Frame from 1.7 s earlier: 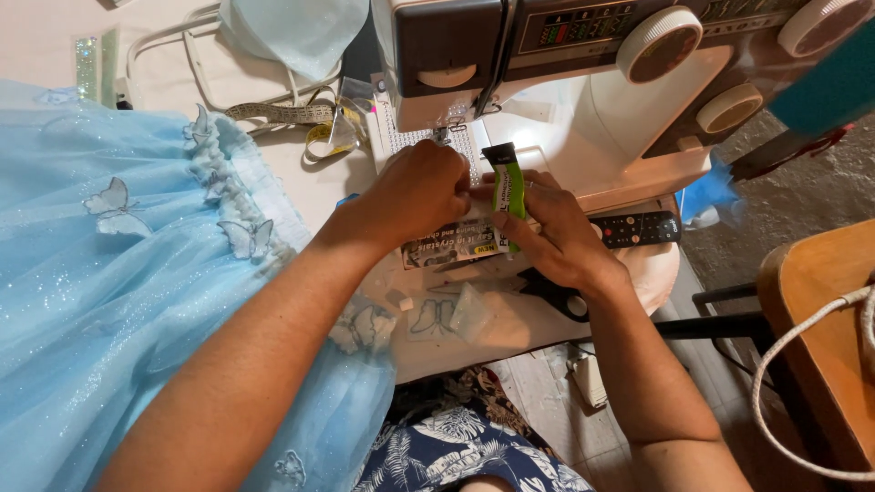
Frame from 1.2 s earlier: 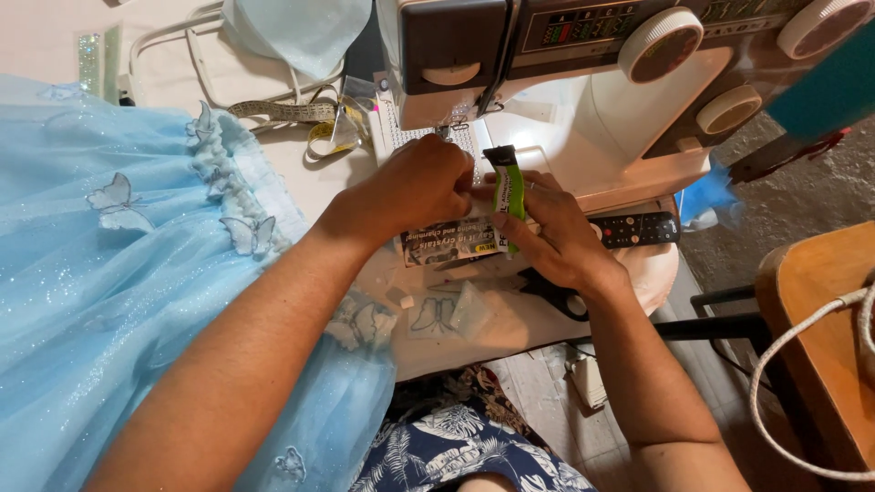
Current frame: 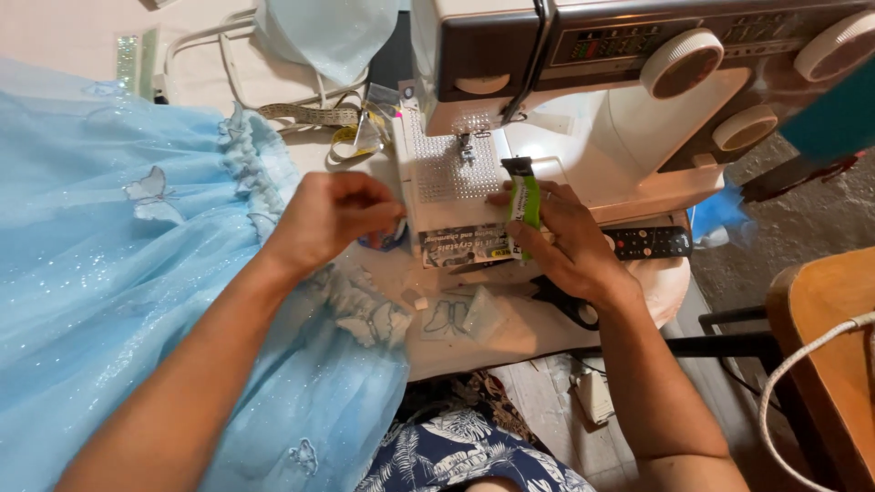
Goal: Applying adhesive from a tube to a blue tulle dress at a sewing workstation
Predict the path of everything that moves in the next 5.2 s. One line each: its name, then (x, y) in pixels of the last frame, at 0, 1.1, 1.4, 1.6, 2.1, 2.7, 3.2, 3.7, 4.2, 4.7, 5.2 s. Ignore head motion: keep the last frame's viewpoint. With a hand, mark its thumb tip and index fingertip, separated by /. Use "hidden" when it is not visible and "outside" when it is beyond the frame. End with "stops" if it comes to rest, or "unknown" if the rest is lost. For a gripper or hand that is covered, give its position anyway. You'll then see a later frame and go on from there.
green adhesive tube: (524, 205) (374, 471) (371, 480) (369, 491) outside outside (419, 433) (350, 253) (331, 244) (326, 245) (322, 247)
tiny rhinestone: (403, 213) (307, 474) (309, 474) (309, 475) (309, 475) (309, 476) (300, 399) (292, 337) (286, 286) (283, 277) (284, 277)
left hand: (397, 217)/(397, 214) (295, 482)/(301, 491) (300, 482)/(306, 487) (299, 483)/(307, 486) (298, 481)/(305, 486) (297, 482)/(303, 488) outside outside (284, 288)/(283, 287) (280, 283)/(282, 278) (279, 276)/(281, 278)
right hand: (516, 222)/(498, 204) (341, 491)/(343, 470) outside/(336, 477) outside/(334, 481) outside/(341, 484) outside (391, 451)/(390, 438) (353, 279)/(334, 252) (327, 247)/(316, 251) (325, 250)/(309, 257) (325, 256)/(306, 257)

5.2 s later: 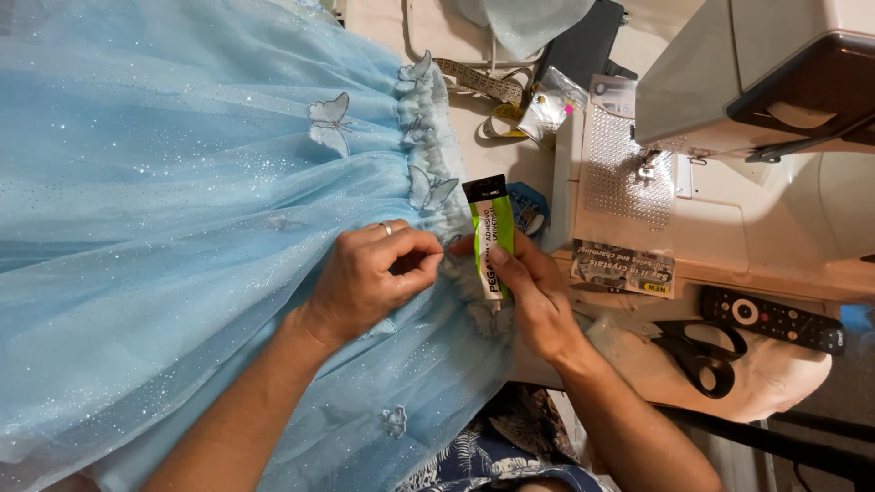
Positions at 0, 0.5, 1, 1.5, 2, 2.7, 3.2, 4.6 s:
green adhesive tube: (492, 236) (491, 238) (490, 238) (489, 239) (491, 240) (496, 237) (589, 296) (695, 210)
left hand: (437, 251)/(441, 255) (438, 252)/(439, 256) (436, 253)/(435, 257) (437, 255)/(434, 257) (426, 254)/(428, 252) (371, 315)/(322, 313) (333, 491)/(314, 479) outside
right hand: (497, 248)/(468, 240) (499, 248)/(466, 243) (494, 249)/(463, 245) (491, 248)/(461, 245) (496, 250)/(462, 246) (501, 249)/(466, 248) (602, 327)/(572, 296) (570, 314)/(562, 289)

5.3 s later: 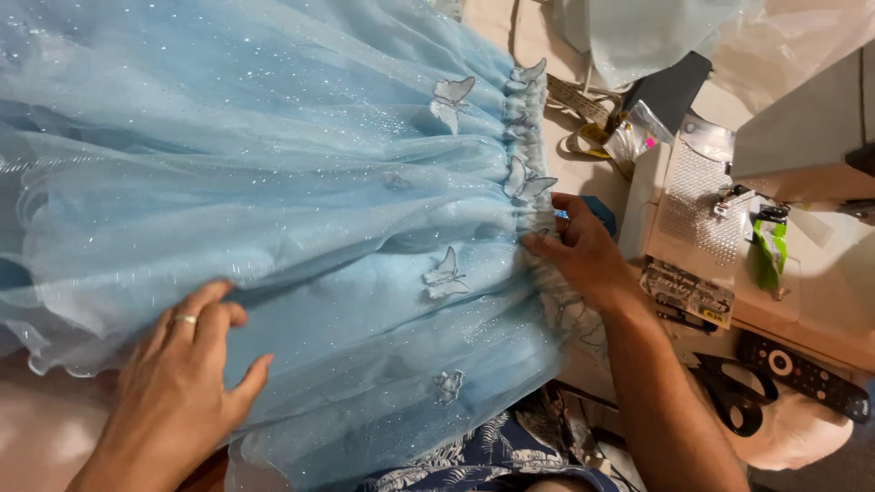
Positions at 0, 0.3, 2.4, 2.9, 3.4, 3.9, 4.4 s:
blue tulle dress: (294, 219) (292, 214) hidden hidden (288, 226) (288, 226) (284, 235)
left hand: (267, 369)/(237, 322) (211, 310)/(132, 262) unknown
right hand: (529, 236)/(548, 199) (531, 237)/(546, 197) (664, 316)/(640, 284) (594, 329)/(590, 287) (590, 329)/(577, 297) (657, 401)/(644, 384) (474, 399)/(460, 390)

